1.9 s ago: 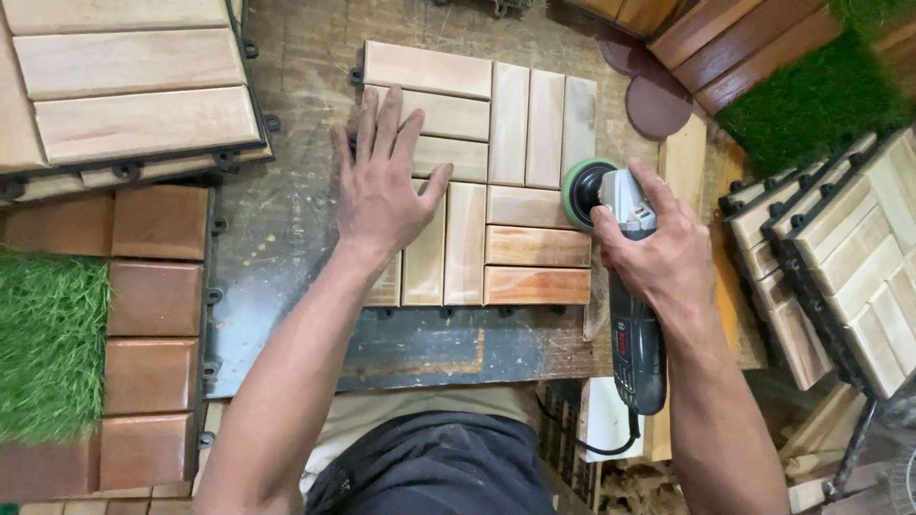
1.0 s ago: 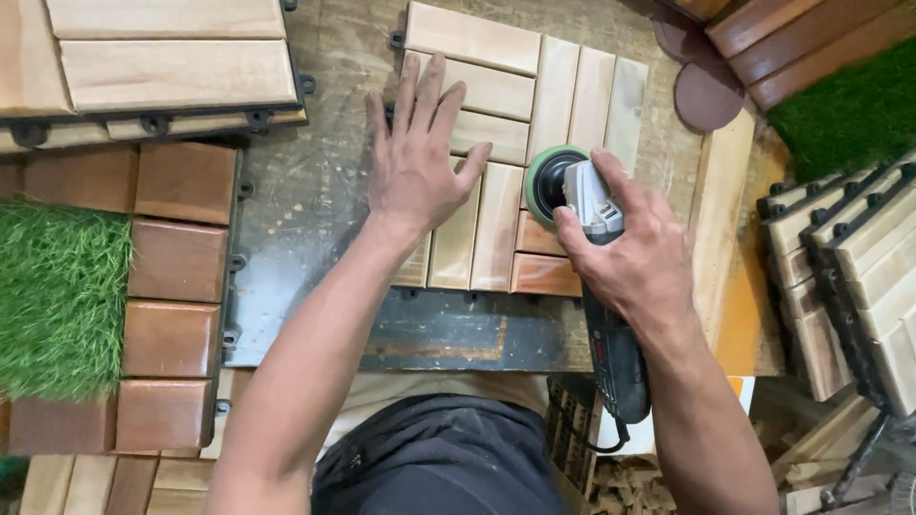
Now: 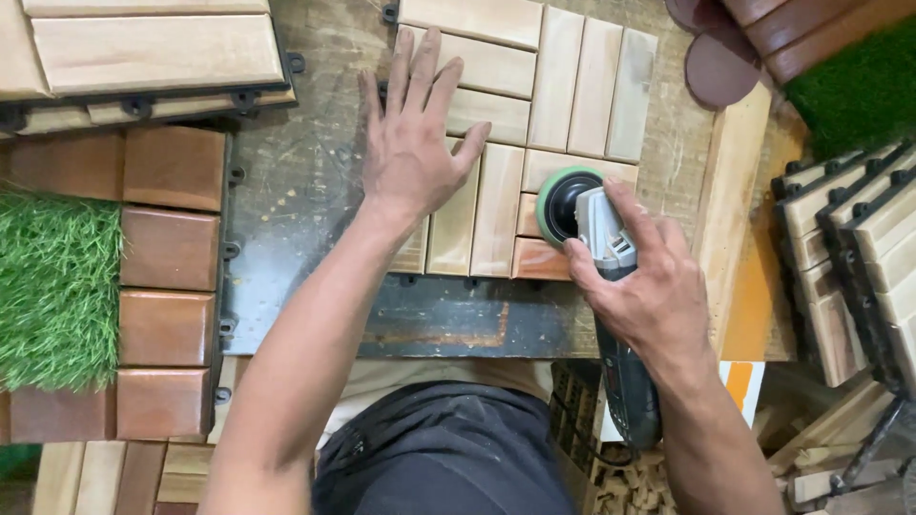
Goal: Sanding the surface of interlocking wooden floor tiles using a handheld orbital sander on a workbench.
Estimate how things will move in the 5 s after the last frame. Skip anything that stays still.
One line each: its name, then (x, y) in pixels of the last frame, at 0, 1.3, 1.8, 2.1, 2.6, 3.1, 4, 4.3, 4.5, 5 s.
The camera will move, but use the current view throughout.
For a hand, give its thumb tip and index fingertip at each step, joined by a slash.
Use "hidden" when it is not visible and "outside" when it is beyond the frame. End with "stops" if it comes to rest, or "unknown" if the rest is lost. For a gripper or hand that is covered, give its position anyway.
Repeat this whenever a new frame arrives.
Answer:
handheld orbital sander with green pad: (615, 293) (672, 335) (618, 335) (587, 331) (558, 318) (572, 235) (542, 217) (531, 275) (531, 307) (504, 296)
left hand: (484, 125)/(460, 63) (484, 124)/(460, 62) (484, 124)/(460, 63) (485, 124)/(459, 63) (485, 112)/(452, 52) (470, 103)/(452, 49) (398, 77)/(427, 28) (385, 72)/(428, 34) (378, 88)/(419, 41) (281, 174)/(333, 112)
right hand: (573, 251)/(613, 180) (646, 285)/(693, 230) (580, 301)/(621, 232) (548, 303)/(582, 229) (509, 297)/(535, 218) (521, 208)/(551, 121) (484, 191)/(506, 98) (479, 265)/(493, 169) (480, 304)/(487, 210) (448, 291)/(451, 201)

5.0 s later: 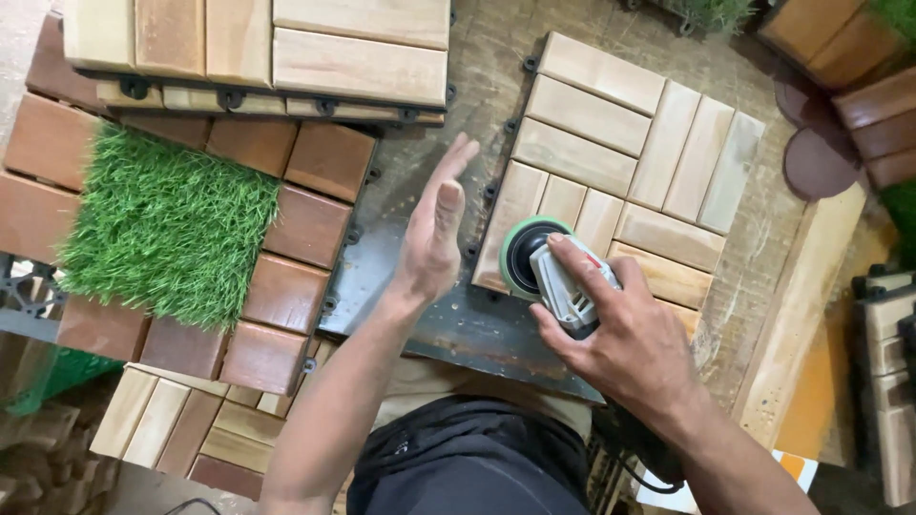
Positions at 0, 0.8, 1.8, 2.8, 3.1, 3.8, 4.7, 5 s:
handheld orbital sander with green pad: (590, 333) (622, 219) (551, 335) (602, 216) (639, 231) (695, 251) (641, 202) (613, 191)
left hand: (449, 191)/(477, 143) (450, 238)/(460, 175) (428, 228)/(445, 164) (541, 245)/(498, 183) (543, 236)/(502, 173) (585, 226)/(555, 146) (574, 215)/(519, 133) (566, 214)/(507, 134)
right hand: (536, 318)/(556, 238) (562, 163)/(602, 85) (499, 322)/(512, 237) (552, 157)/(590, 87) (597, 163)/(637, 103) (668, 172)/(721, 118) (613, 118)/(656, 71) (577, 108)/(619, 56)

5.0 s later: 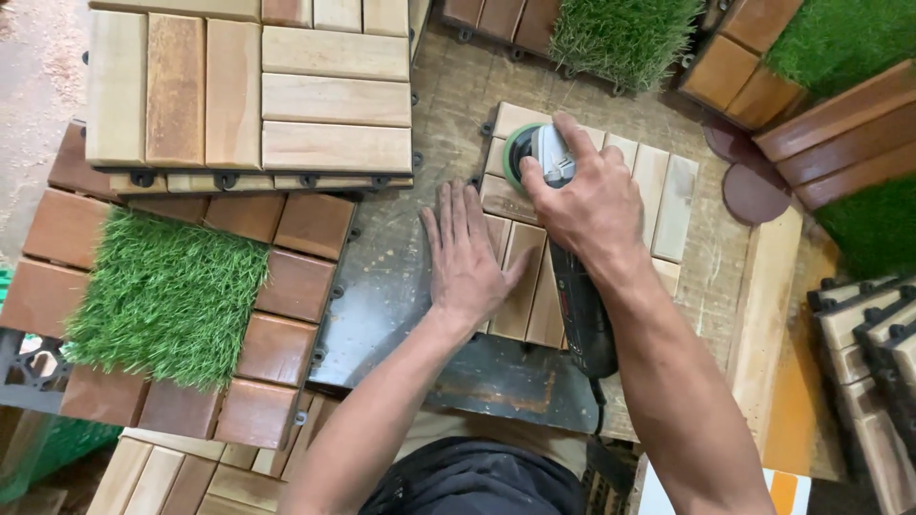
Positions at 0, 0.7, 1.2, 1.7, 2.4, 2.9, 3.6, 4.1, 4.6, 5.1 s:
handheld orbital sander with green pad: (567, 233) (573, 221) (635, 221) (632, 206) (560, 189) (598, 194) (645, 207) (671, 219) (725, 256) (718, 312)
right hand: (525, 166)/(558, 121) (529, 153)/(560, 108) (606, 144)/(652, 99) (601, 129)/(638, 85) (517, 108)/(553, 55) (565, 111)/(598, 68) (623, 127)/(657, 85) (662, 143)/(700, 105) (708, 171)/(744, 142) (690, 244)/(723, 202)

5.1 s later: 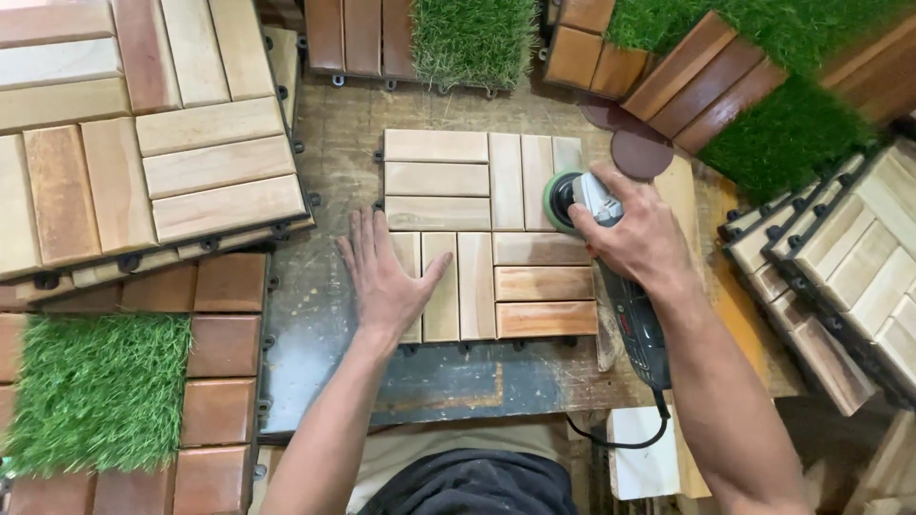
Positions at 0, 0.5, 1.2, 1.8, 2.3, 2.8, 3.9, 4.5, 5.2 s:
handheld orbital sander with green pad: (618, 266) (563, 260) (564, 206) (521, 215) (489, 223) (461, 223) (523, 265) (549, 316) (542, 363)
left hand: (450, 259)/(379, 213) (452, 259)/(379, 214) (451, 257)/(379, 213) (450, 256)/(378, 213) (427, 244)/(379, 213) (407, 241)/(365, 211) (407, 248)/(373, 211) (415, 246)/(387, 217) (415, 248)/(388, 219)
right hand: (573, 212)/(595, 168) (513, 223)/(528, 163) (519, 152)/(545, 100) (471, 174)/(492, 112) (437, 186)/(457, 117) (408, 187)/(422, 120) (473, 231)/(492, 165) (496, 291)/(511, 227) (497, 357)/(498, 289)

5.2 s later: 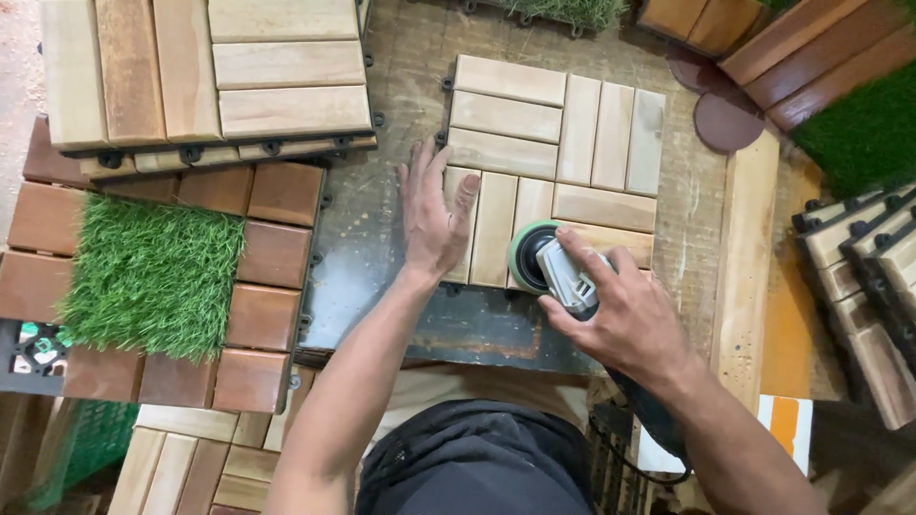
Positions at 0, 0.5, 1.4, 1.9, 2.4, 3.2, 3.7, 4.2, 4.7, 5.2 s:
handheld orbital sander with green pad: (594, 318) (565, 306) (538, 229) (535, 278) (525, 283) (514, 236) (500, 294) (571, 298) (624, 250) (622, 267)
left hand: (479, 180)/(451, 149) (435, 188)/(432, 144) (433, 176)/(435, 136) (396, 160)/(423, 134) (385, 161)/(420, 134) (358, 169)/(402, 127) (324, 170)/(396, 127) (370, 166)/(410, 133) (500, 216)/(471, 163) (494, 210)/(473, 163)
right hand: (547, 306)/(559, 237) (517, 293)/(528, 221) (488, 184)/(509, 116) (484, 264)/(495, 188) (478, 279)/(485, 203) (459, 211)/(476, 136) (454, 292)/(459, 212) (526, 289)/(540, 212) (570, 209)/(604, 142) (570, 226)/(605, 161)

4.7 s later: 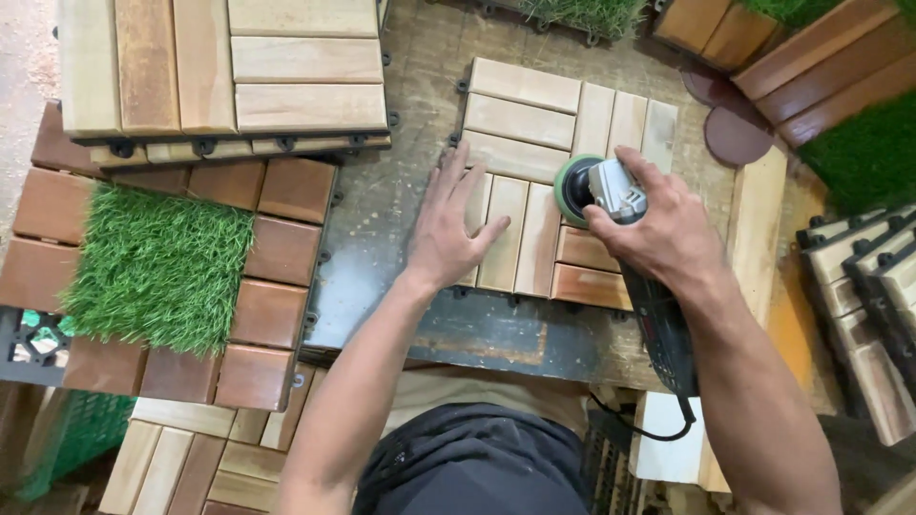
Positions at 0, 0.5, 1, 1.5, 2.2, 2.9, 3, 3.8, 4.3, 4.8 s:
handheld orbital sander with green pad: (637, 260) (634, 278) (696, 294) (709, 341) (636, 350) (692, 333) (703, 333) (648, 267) (643, 240) (646, 216)
left hand: (513, 222)/(487, 167) (507, 215)/(488, 167) (550, 246)/(514, 181) (559, 327)/(571, 248) (518, 305)/(495, 214) (538, 291)/(499, 192) (545, 278)/(505, 178) (563, 256)/(527, 176) (568, 241)/(529, 168) (566, 215)/(542, 141)
right hand: (585, 218)/(621, 152) (585, 234)/(621, 171) (659, 230)/(703, 180) (677, 284)/(719, 236) (592, 323)/(626, 254) (657, 281)/(692, 225) (672, 275)/(712, 226) (607, 210)/(651, 155) (605, 177)/(646, 124) (611, 150)/(651, 101)

